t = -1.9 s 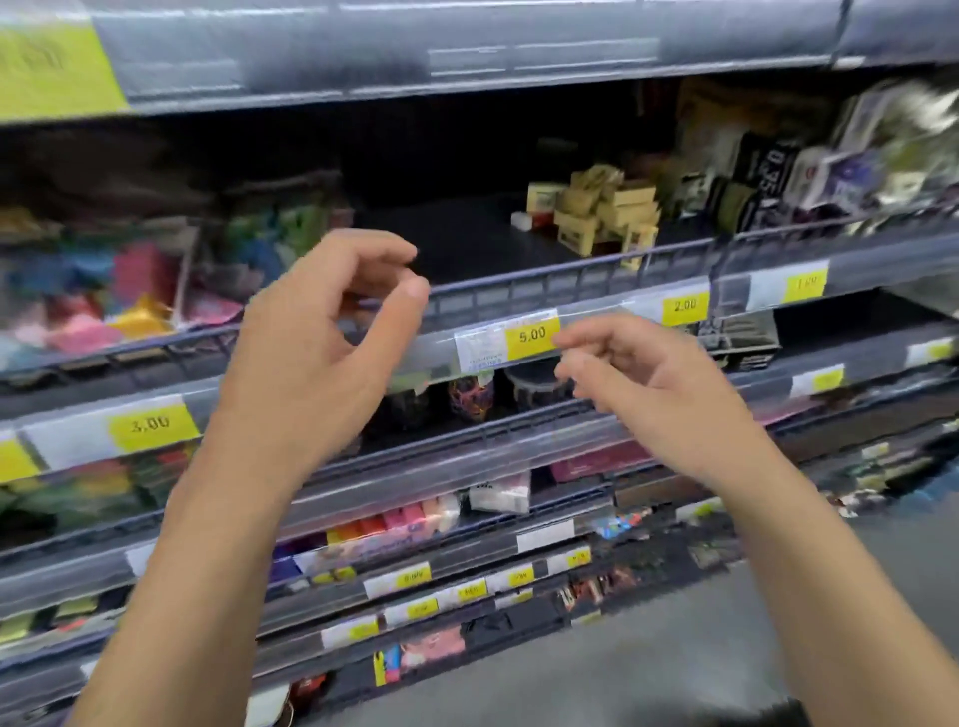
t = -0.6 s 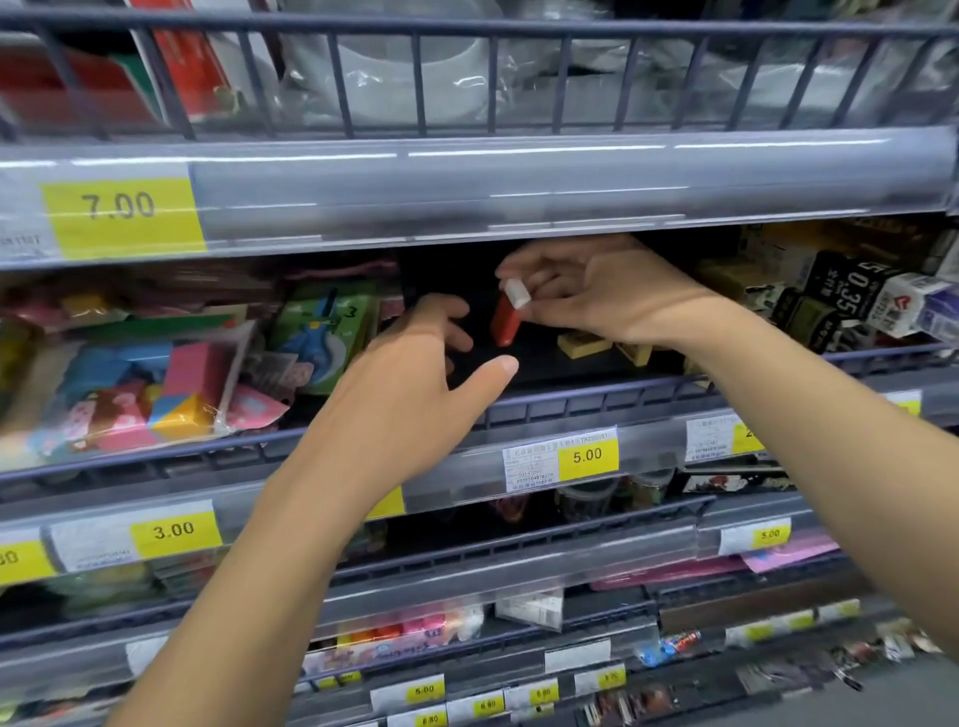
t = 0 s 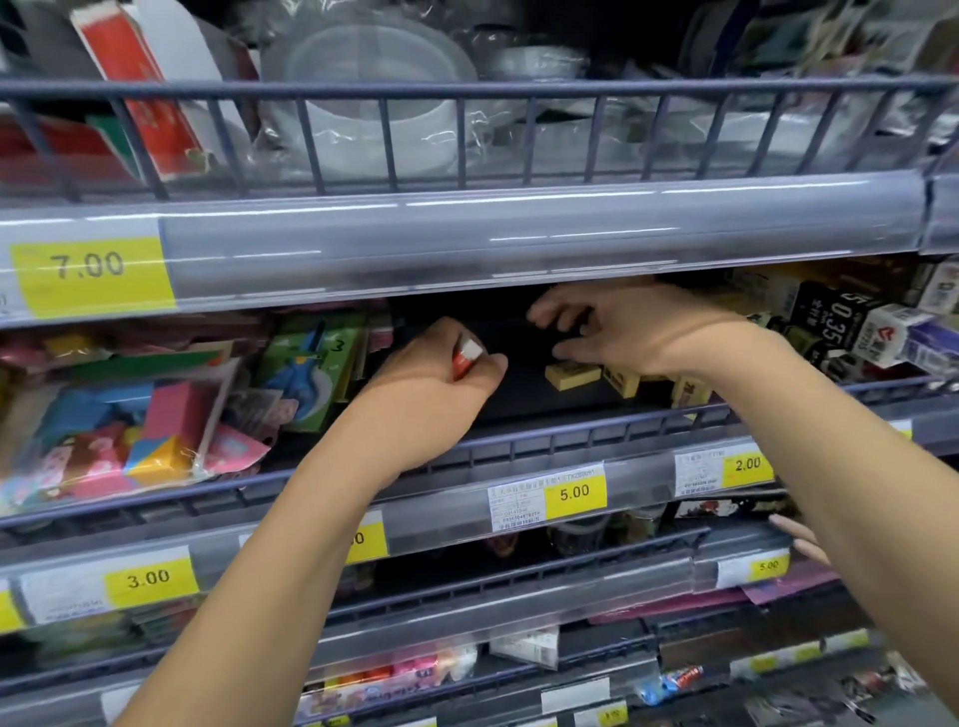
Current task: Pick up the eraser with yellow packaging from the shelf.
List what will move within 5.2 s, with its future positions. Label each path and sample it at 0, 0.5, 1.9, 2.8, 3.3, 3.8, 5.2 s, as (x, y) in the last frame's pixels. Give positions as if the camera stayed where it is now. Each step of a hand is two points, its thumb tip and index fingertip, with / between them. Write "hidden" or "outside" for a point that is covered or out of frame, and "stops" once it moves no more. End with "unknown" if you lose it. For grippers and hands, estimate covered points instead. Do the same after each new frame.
red and white eraser: (466, 355) (450, 348) (450, 363) (468, 338) (516, 348) (507, 335) (483, 331)
yellow 2B eraser: (572, 375) (496, 355) (466, 368) (483, 332) (524, 358) (522, 338) (499, 339)
yellow 2B eraser: hidden hidden (601, 356) (490, 348) (541, 363) (541, 338) (518, 339)
yellow 2B eraser: hidden hidden hidden hidden (683, 340) (584, 336) (536, 334)
left hand: (498, 349)/(477, 362) (518, 384)/(475, 337) (507, 366)/(480, 352) (502, 361)/(508, 328) (567, 359)/(544, 349) (569, 338)/(546, 327) (563, 353)/(557, 340)
right hand: (548, 350)/(525, 323) (501, 357)/(494, 321) (604, 374)/(558, 346) (516, 350)/(506, 332) (684, 357)/(666, 326) (588, 360)/(595, 321) (538, 384)/(534, 311)

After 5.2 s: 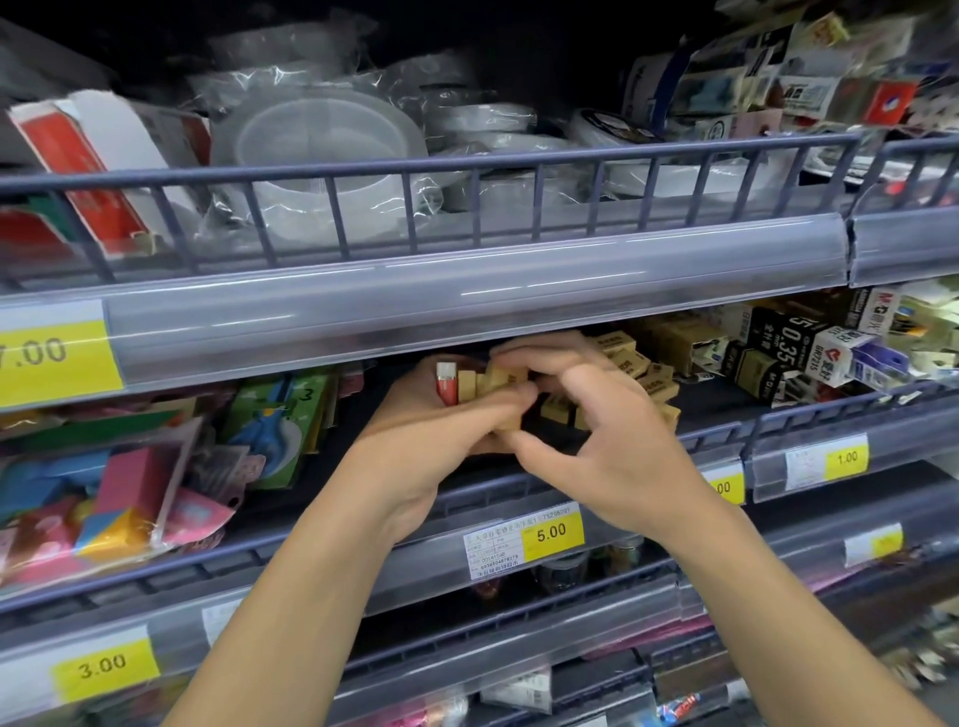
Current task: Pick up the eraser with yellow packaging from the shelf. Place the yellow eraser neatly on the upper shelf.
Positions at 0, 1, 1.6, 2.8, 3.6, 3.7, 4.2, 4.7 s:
red and white eraser: (447, 382) (436, 386) (395, 546) outside hidden hidden hidden hidden
yellow 2B eraser: (466, 385) (456, 385) (427, 528) hidden hidden hidden hidden outside
yellow 2B eraser: (484, 384) hidden (454, 530) hidden hidden hidden hidden outside
yellow 2B eraser: (502, 378) hidden (476, 549) hidden hidden hidden hidden outside
yellow 2B eraser: (506, 408) (476, 399) (436, 570) outside hidden hidden hidden outside
yellow 2B eraser: (665, 418) (651, 421) (600, 538) outside outside outside outside outside
left hand: (530, 395)/(522, 382) (518, 407)/(494, 378) (497, 589)/(479, 530) outside unknown
right hand: (506, 428)/(498, 357) (642, 416)/(646, 418) (595, 542)/(580, 500) outside outside outside outside outside

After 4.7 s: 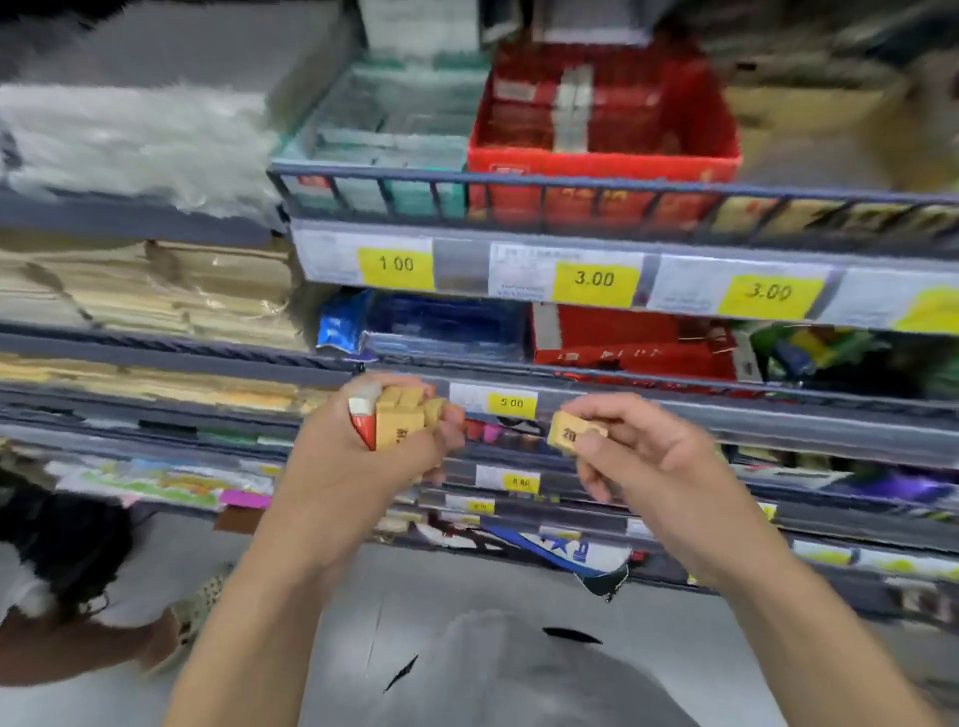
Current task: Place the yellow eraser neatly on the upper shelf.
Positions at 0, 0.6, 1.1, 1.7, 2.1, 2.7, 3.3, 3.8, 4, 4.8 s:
red and white eraser: (363, 417) outside outside outside outside outside outside outside stops
yellow 2B eraser: (388, 397) outside outside outside outside hidden hidden hidden hidden hidden
yellow 2B eraser: (411, 397) outside outside outside outside hidden hidden hidden hidden hidden
yellow 2B eraser: (433, 411) (692, 12) outside (701, 0) outside outside (787, 20) (912, 5) (916, 43) (824, 160)
yellow 2B eraser: (399, 427) (618, 38) (637, 18) (638, 25) (655, 5) outside (640, 10) (622, 10) (620, 2) (620, 3)
yellow 2B eraser: (575, 433) (919, 87) (829, 110) (802, 126) hidden hidden hidden (829, 108) stops
left hand: (457, 433)/(437, 399) (721, 61)/outside (731, 34)/(715, 22) (719, 52)/(725, 29) (770, 32)/(749, 32) outside/(753, 2) (735, 6)/(745, 12) outside/(710, 43) outside/(711, 38) outside/(703, 29)
right hand: (580, 437)/(565, 410) (925, 120)/(948, 40) (833, 102)/(822, 81) (810, 127)/(810, 121) outside (694, 82)/outside (780, 43)/outside (908, 35)/(924, 59) (880, 80)/outside (808, 174)/(805, 148)

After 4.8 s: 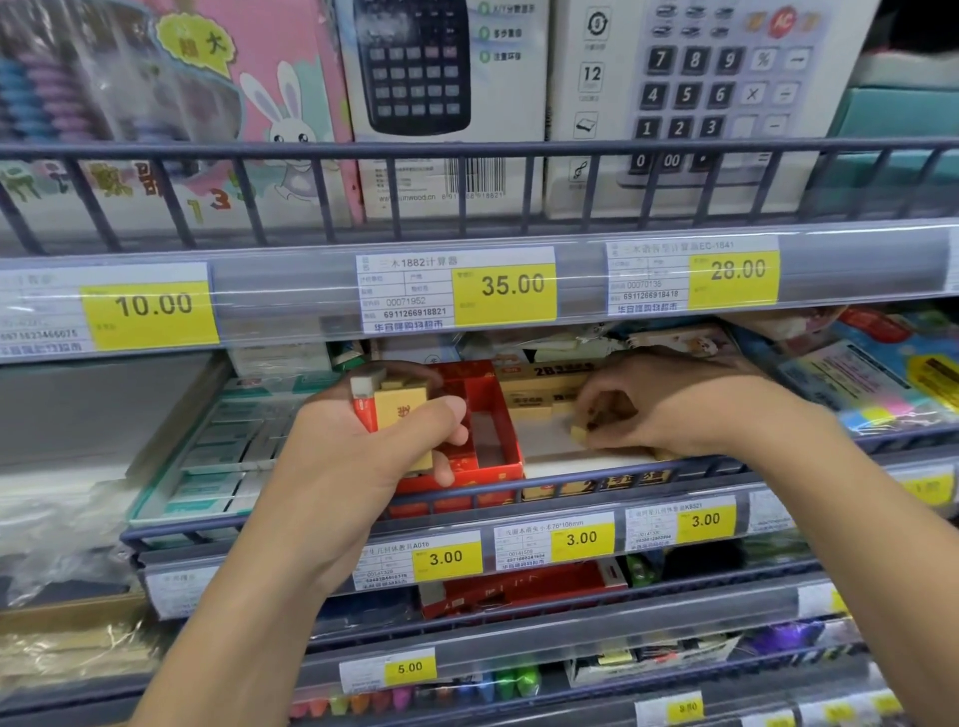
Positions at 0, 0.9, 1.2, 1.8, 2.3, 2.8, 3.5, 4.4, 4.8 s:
red and white eraser: (364, 403) (377, 407) (384, 409) (371, 407) (370, 408) (396, 405) (373, 402) (392, 402) (408, 397)
yellow 2B eraser: hidden (441, 408) (460, 424) (512, 395) (496, 416) (534, 415) (601, 422) (587, 431) hidden
yellow 2B eraser: (402, 411) (410, 425) (415, 426) (408, 418) (407, 415) (434, 413) (409, 409) (428, 410) (444, 402)
left hand: (457, 406)/(460, 415) (460, 442)/(477, 432) (490, 437)/(492, 426) (486, 411)/(479, 402) (466, 410)/(478, 407) (498, 409)/(498, 412) (471, 398)/(463, 421) (492, 401)/(451, 456) (519, 402)/(484, 438)
right hand: (576, 444)/(572, 420) (533, 413)/(522, 374) (477, 428)/(446, 388) (512, 402)/(504, 363) (499, 457)/(489, 382) (523, 436)/(496, 394) (600, 439)/(583, 406) (568, 421)/(558, 397) (454, 456)/(446, 388)

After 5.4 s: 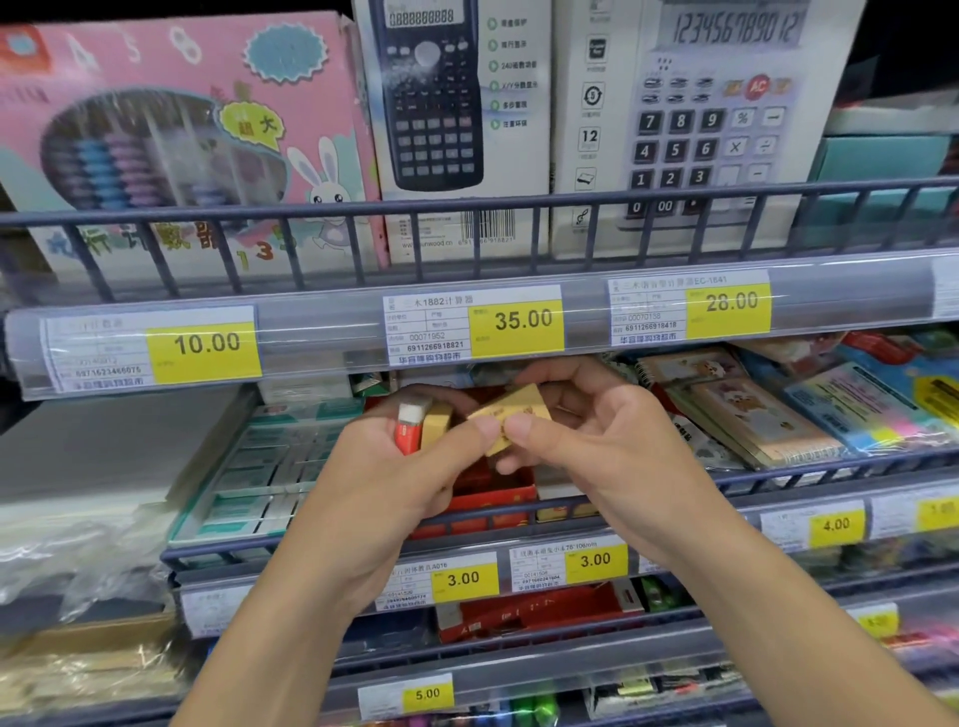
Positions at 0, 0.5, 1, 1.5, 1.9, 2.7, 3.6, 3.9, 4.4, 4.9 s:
red and white eraser: (408, 429) (410, 430) (396, 418) (401, 419) (425, 427) (426, 429) (404, 423) (398, 448) (420, 457) (443, 483)
yellow 2B eraser: (435, 429) (437, 429) (424, 420) (450, 435) (477, 445) (483, 424) (575, 399) (559, 460) (553, 462) hidden
yellow 2B eraser: (511, 415) (523, 431) (551, 440) (544, 433) hidden hidden (551, 447) hidden hidden hidden
left hand: (495, 428)/(474, 462) (495, 428)/(461, 468) (444, 413)/(451, 440) (442, 414)/(474, 430) (472, 406)/(511, 436) (479, 401)/(495, 428) (445, 414)/(434, 455) (414, 418)/(409, 432) (423, 415)/(443, 410) (456, 447)/(445, 432)
right hand: (514, 424)/(512, 386) (538, 458)/(530, 419) (561, 447)/(553, 421) (548, 459)/(540, 434) (494, 426)/(471, 400) (486, 428)/(491, 412) (576, 408)/(568, 395) (564, 468)/(554, 442) (552, 472)/(544, 448) (467, 470)/(436, 425)

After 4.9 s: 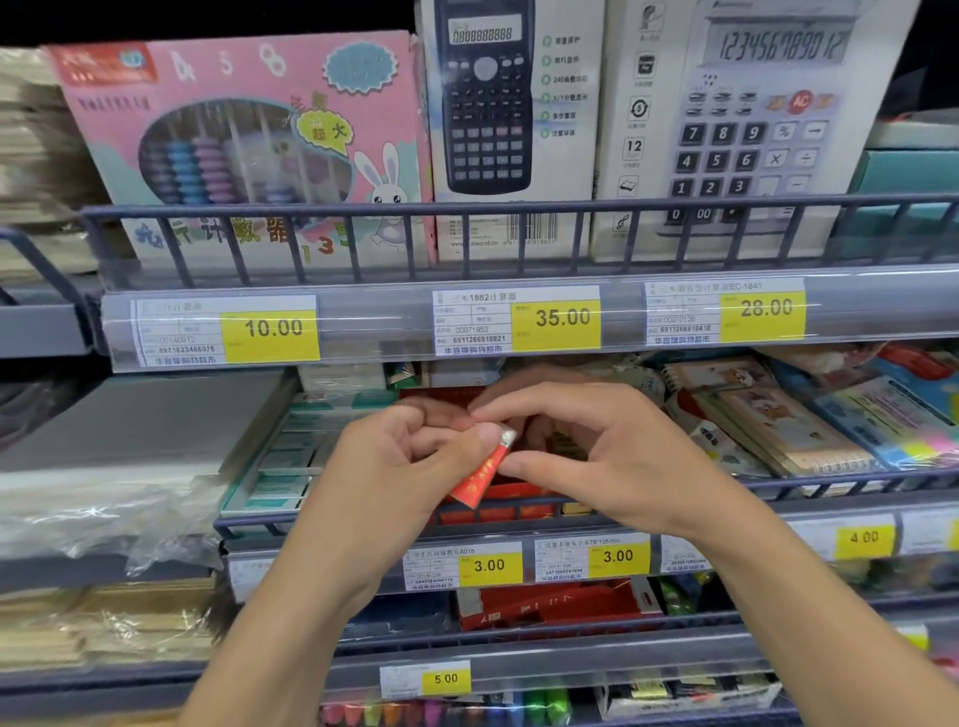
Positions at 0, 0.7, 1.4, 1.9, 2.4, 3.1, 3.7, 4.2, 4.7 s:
red and white eraser: (481, 468) (440, 429) (411, 466) hidden hidden hidden hidden hidden hidden
left hand: (493, 435)/(480, 423) (444, 505)/(438, 479) (401, 508)/(421, 464) outside outside outside outside outside outside
right hand: (501, 458)/(473, 415) (443, 434)/(456, 420) (429, 420)/(425, 399) outside outside outside outside outside outside

